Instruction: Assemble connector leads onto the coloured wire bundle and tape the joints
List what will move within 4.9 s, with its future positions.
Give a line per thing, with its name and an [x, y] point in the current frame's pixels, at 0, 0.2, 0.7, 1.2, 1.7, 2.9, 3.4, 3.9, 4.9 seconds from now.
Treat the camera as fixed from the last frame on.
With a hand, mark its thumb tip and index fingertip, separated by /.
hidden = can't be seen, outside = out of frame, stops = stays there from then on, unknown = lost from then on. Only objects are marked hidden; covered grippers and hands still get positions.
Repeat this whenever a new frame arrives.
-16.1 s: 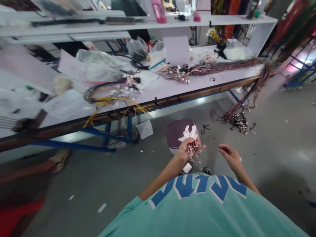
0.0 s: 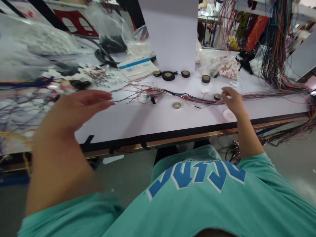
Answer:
thin multicoloured wire harness: [205, 102] [205, 102] [205, 102] [205, 102] [198, 101] [196, 99] [197, 99] [198, 99] [200, 97]
white round paper disc: [229, 115] [228, 115] [195, 135] [174, 146] hidden hidden hidden hidden hidden
strip of black tape: hidden hidden hidden hidden hidden [172, 93] [171, 97] [178, 97] [179, 89]
left hand: [113, 101]/[109, 97] [137, 115]/[137, 112] [199, 138]/[200, 128] [180, 136]/[175, 148] [180, 157]/[178, 146] [173, 97]/[171, 97] [160, 66]/[160, 58] [175, 94]/[176, 96] [182, 93]/[181, 95]
right hand: [222, 96]/[220, 91] [232, 119]/[232, 116] unknown

